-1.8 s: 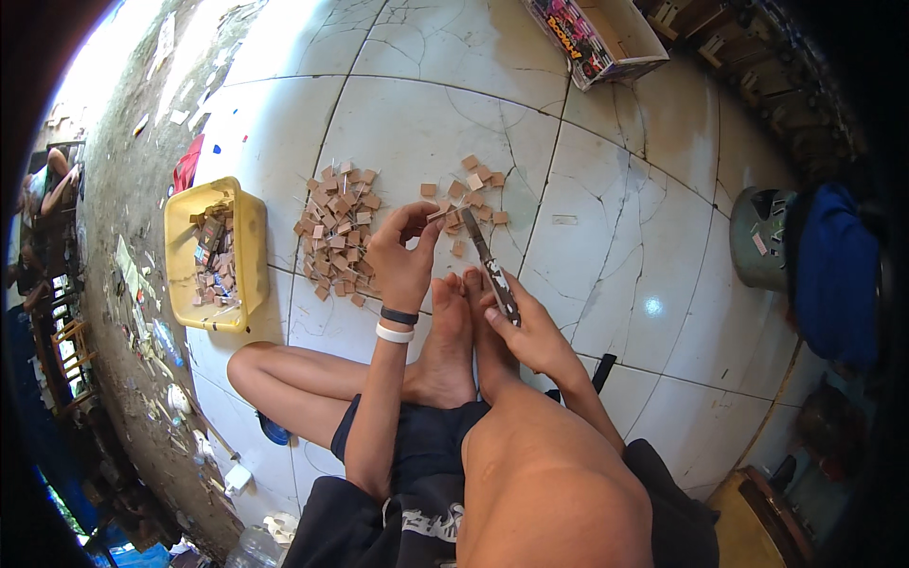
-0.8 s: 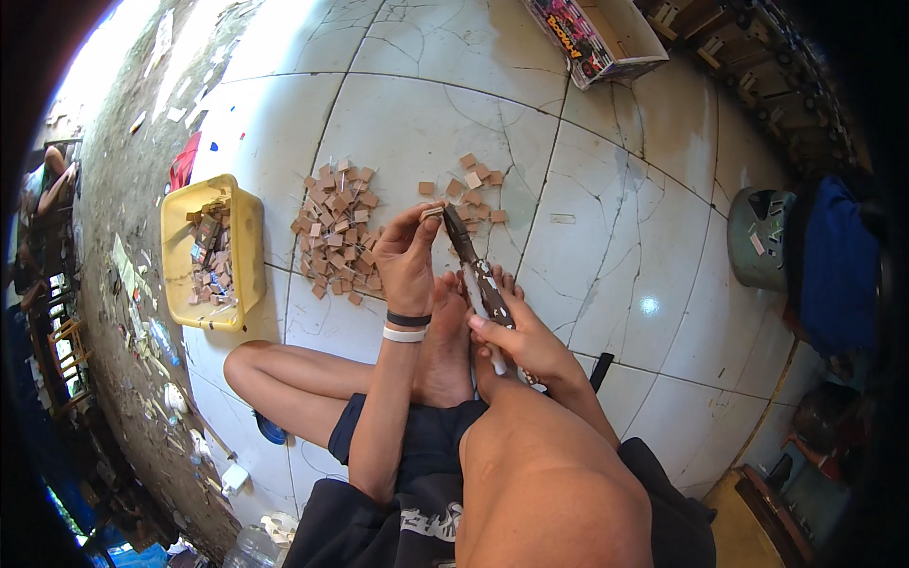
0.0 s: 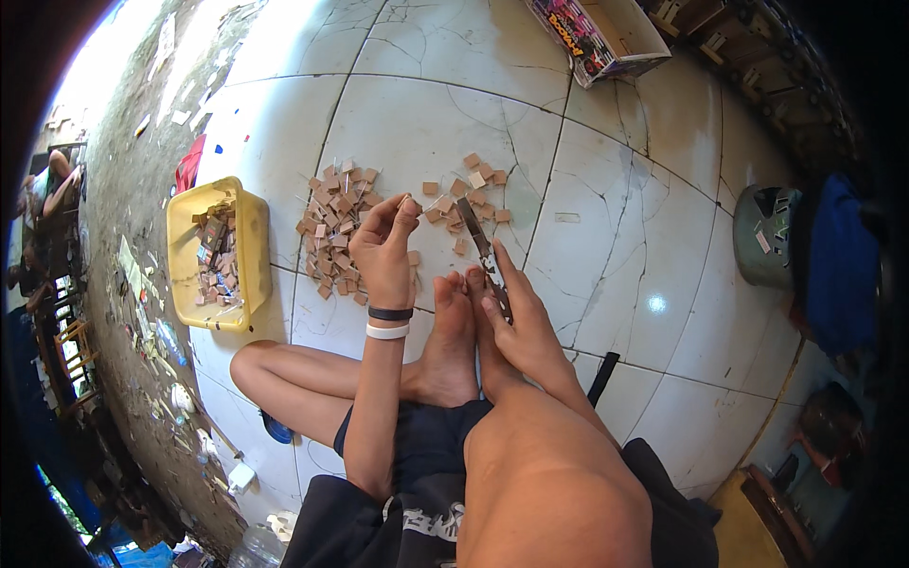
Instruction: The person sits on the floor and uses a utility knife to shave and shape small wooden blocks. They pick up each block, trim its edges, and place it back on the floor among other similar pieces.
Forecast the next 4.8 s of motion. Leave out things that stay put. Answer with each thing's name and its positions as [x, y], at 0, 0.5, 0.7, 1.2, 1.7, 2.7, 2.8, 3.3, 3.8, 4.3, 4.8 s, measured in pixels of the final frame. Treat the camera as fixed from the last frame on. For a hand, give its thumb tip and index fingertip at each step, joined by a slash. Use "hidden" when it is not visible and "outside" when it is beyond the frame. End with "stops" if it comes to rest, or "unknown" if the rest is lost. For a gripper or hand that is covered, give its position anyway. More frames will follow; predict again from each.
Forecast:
metal pliers with worn white handles: [487, 261] [472, 267] [474, 268] [483, 263] [486, 277] [482, 276] [482, 278] [476, 281] [490, 281] [488, 281] [497, 272]
small square wooden block: [408, 200] [425, 204] [433, 209] [414, 202] [421, 210] [419, 218] [421, 218] [413, 201] [442, 220] [442, 220] [458, 212]
left hand: [409, 204]/[407, 197] [427, 211]/[424, 201] [435, 215]/[428, 205] [417, 207]/[414, 196] [419, 214]/[422, 207] [436, 219]/[444, 206] [434, 218]/[447, 205] [406, 209]/[416, 201] [444, 228]/[446, 216] [442, 231]/[443, 215] [454, 220]/[459, 210]
right hand: [483, 304]/[498, 243] [477, 309]/[485, 251] [482, 308]/[486, 245] [484, 302]/[495, 240] [487, 315]/[489, 254] [482, 315]/[486, 258] [482, 324]/[479, 269] [479, 323]/[466, 282] [492, 320]/[481, 280] [491, 327]/[475, 290] [485, 311]/[492, 285]

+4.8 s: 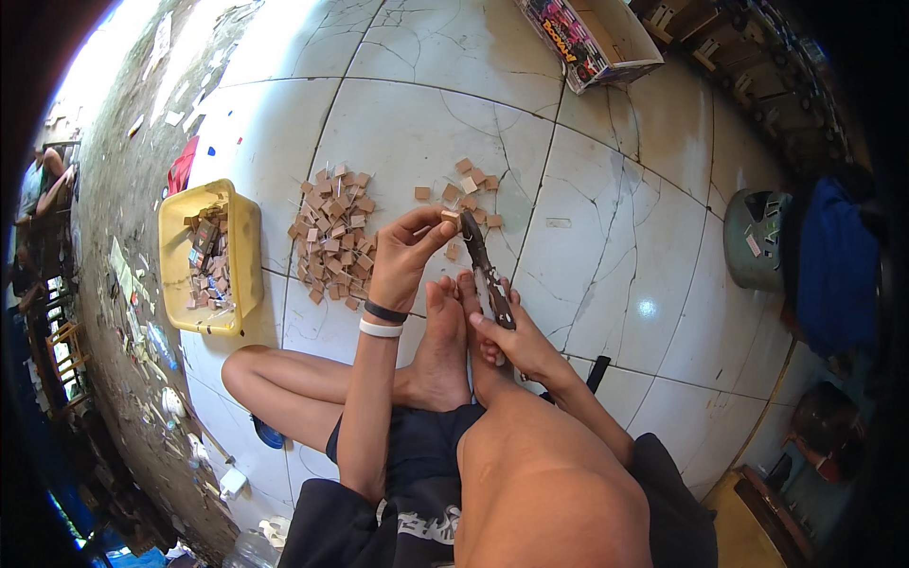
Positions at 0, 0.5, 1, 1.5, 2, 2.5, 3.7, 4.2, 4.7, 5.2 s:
metal pliers with worn white handles: [489, 277] [530, 258] [505, 256] [479, 268] stops
small square wooden block: [450, 217] [431, 195] stops
small square wooden block: hidden hidden [380, 198] [415, 214] [438, 214] [435, 216] stops
left hand: [446, 225]/[451, 215] [365, 180]/[358, 163] [395, 196]/[389, 177] [400, 214]/[410, 209] [422, 212]/[429, 211] [417, 213]/[426, 210] [420, 214]/[426, 213] [423, 215]/[426, 212] [419, 213]/[422, 214] [422, 218]/[428, 205]
right hand: [476, 316]/[483, 290] [510, 287]/[518, 271] [489, 289]/[494, 272] [471, 304]/[479, 269] [470, 310]/[482, 267] [468, 311]/[480, 266] [467, 310]/[478, 266] [462, 313]/[473, 267] stops

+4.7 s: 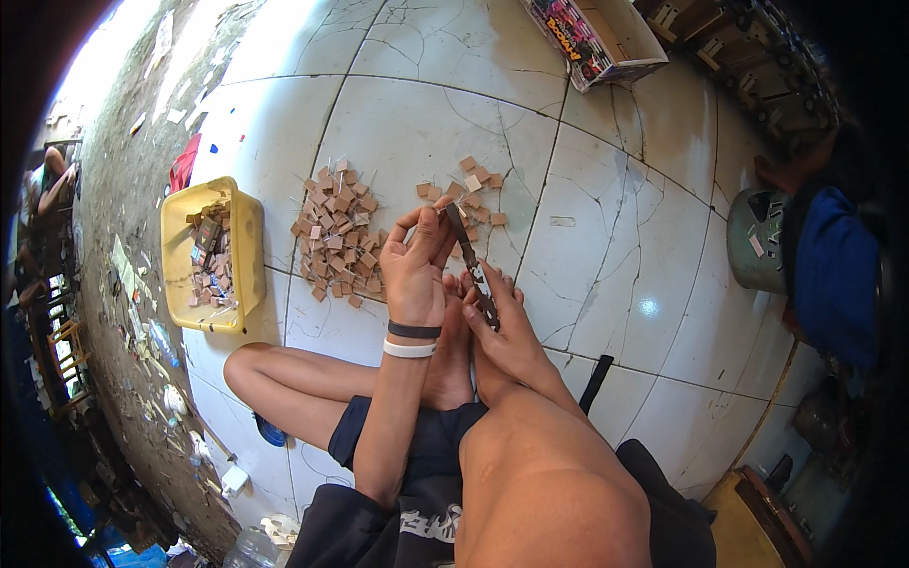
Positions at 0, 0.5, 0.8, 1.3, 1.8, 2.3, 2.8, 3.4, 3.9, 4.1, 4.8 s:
metal pliers with worn white handles: [476, 268] [476, 267] [471, 267] [467, 267] [467, 269] [460, 271] [464, 265] [489, 279] [481, 281] [481, 281] [480, 292]
small square wooden block: [438, 210] [433, 210] [428, 207] [420, 210] [421, 210] [418, 211] [421, 206] [413, 208] [420, 215] [418, 215] [428, 218]
left hand: [423, 211]/[426, 212] [426, 216]/[432, 203] [426, 215]/[425, 199] [418, 215]/[415, 199] [418, 217]/[415, 200] [422, 213]/[415, 197] [425, 208]/[420, 193] [408, 207]/[414, 203] [419, 216]/[424, 211] [419, 216]/[423, 214] [440, 227]/[448, 208]
right hand: [465, 310]/[476, 262] [464, 313]/[477, 258] [457, 316]/[473, 261] [453, 318]/[472, 263] [452, 321]/[470, 264] [463, 314]/[472, 260] [473, 306]/[476, 238] [489, 314]/[497, 254] [478, 320]/[486, 258] [479, 319]/[486, 258] [484, 341]/[467, 293]

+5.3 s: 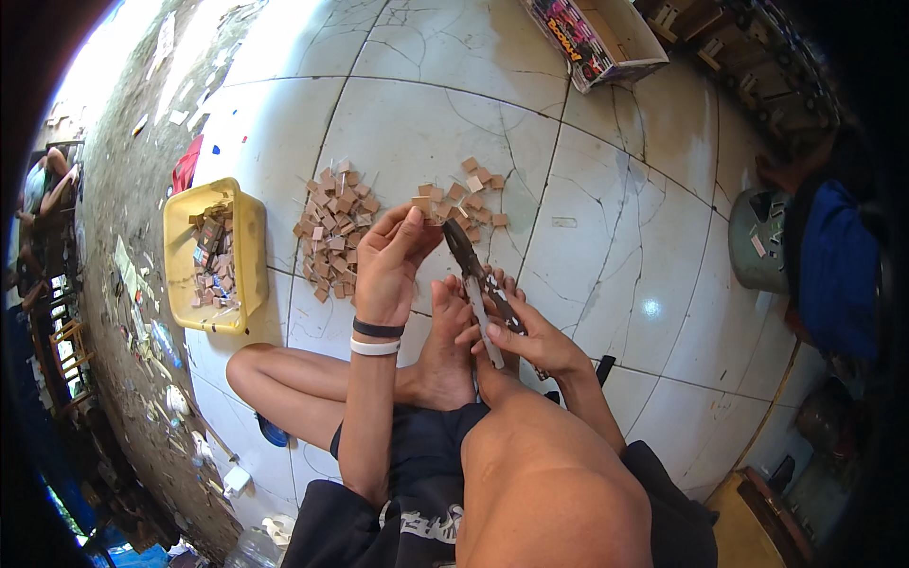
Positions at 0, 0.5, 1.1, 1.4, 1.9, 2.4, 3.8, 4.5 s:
metal pliers with worn white handles: [480, 284] [480, 281] [482, 280] [488, 283] [538, 258] [520, 254] [473, 273] [457, 267]
small square wooden block: [420, 207] [437, 219] [443, 223] [449, 227] hidden hidden hidden hidden
small square wooden block: hidden hidden hidden hidden hidden [347, 207] [424, 222] [417, 213]
left hand: [412, 215]/[424, 208] [434, 227]/[438, 219] [440, 232]/[440, 219] [444, 234]/[447, 221] [414, 216]/[400, 198] [359, 209]/[350, 196] [429, 228]/[423, 213] [419, 220]/[414, 202]
right hand: [486, 329]/[472, 283] [485, 327]/[471, 284] [483, 330]/[466, 296] [480, 328]/[477, 296] [520, 286]/[534, 263] [505, 287]/[512, 268] [466, 319]/[475, 265] [467, 308]/[467, 251]

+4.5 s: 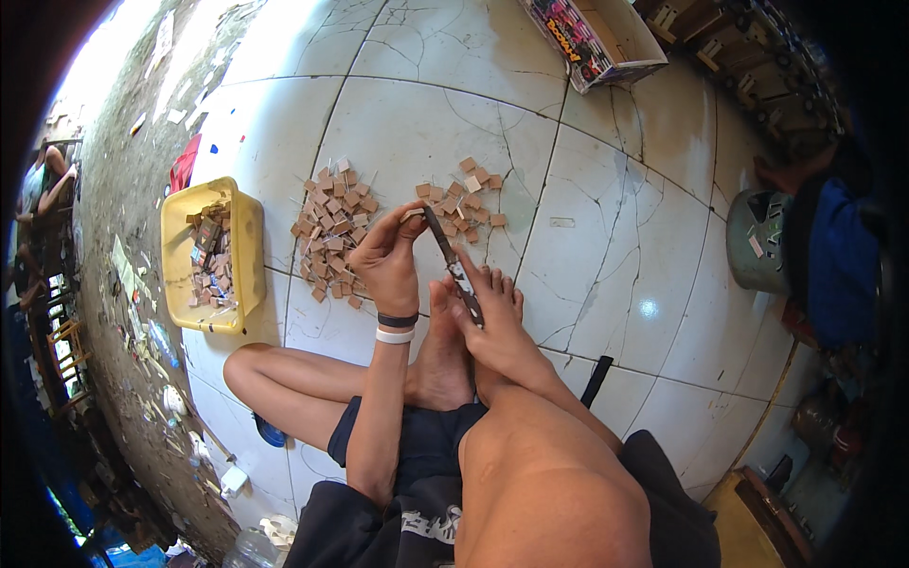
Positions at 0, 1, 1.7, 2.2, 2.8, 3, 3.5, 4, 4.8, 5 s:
metal pliers with worn white handles: [454, 267] [476, 269] [475, 272] [476, 287] [468, 280] [482, 276] [473, 278] [472, 278] [533, 259] [530, 257]
small square wooden block: [415, 213] [405, 217] [423, 214] [420, 221] [398, 203] [410, 211] [432, 218] [434, 219] hidden hidden
left hand: [417, 219]/[412, 202] [405, 219]/[407, 211] [419, 218]/[417, 203] [426, 223]/[441, 215] [388, 203]/[405, 201] [400, 214]/[414, 208] [424, 221]/[439, 215] [429, 222]/[442, 218] [414, 218]/[413, 212] [373, 222]/[368, 208]
right hand: [464, 308]/[465, 251] [478, 307]/[478, 245] [474, 309]/[477, 251] [490, 330]/[460, 293] [469, 318]/[460, 284] [477, 313]/[468, 280] [475, 322]/[467, 286] [470, 325]/[456, 303] [514, 283]/[516, 280] [514, 281]/[515, 279]

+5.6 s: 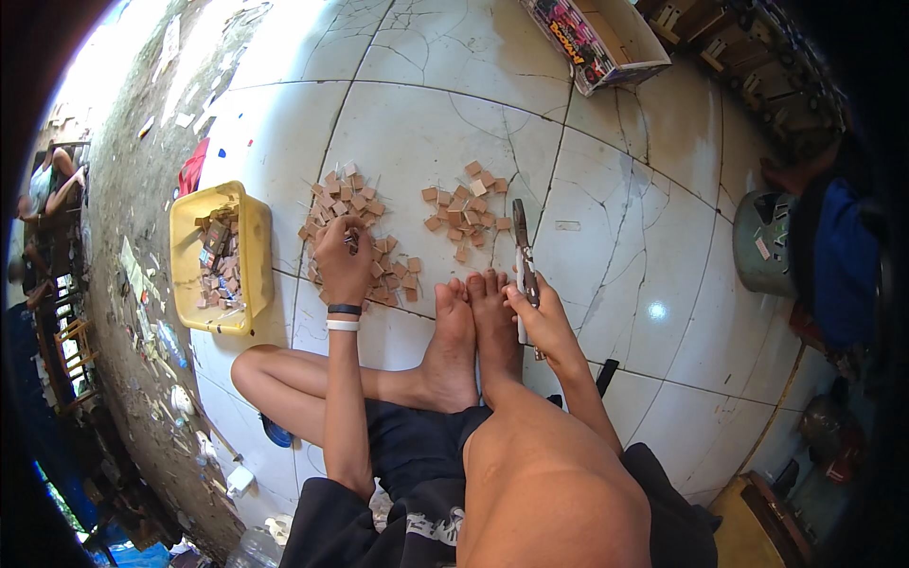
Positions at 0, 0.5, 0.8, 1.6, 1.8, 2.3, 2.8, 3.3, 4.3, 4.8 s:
metal pliers with worn white handles: [524, 260] [506, 263] [503, 265] [507, 257] [497, 264] [474, 279] [473, 277] [472, 279] [483, 277] [480, 277]
small square wooden block: [351, 237] [353, 219] hidden hidden hidden hidden hidden hidden hidden hidden
small square wooden block: hidden hidden hidden [397, 240] [396, 233] [422, 226] [426, 226] [425, 223] [411, 213] [413, 220]
left hand: [364, 232]/[360, 222] [348, 224]/[346, 212] [254, 249]/[260, 238] [407, 240]/[399, 230] [395, 240]/[391, 227] [423, 233]/[416, 220] [423, 235]/[419, 221] [426, 230]/[420, 216] [413, 218]/[413, 209] [415, 223]/[416, 216]
right hand: [509, 287]/[510, 285] [493, 298]/[494, 287] [490, 299]/[491, 279] [493, 291]/[493, 279] [485, 305]/[489, 284] [470, 327]/[480, 276] [471, 324]/[481, 275] [465, 326]/[475, 281] [486, 314]/[492, 255] [483, 315]/[486, 257]

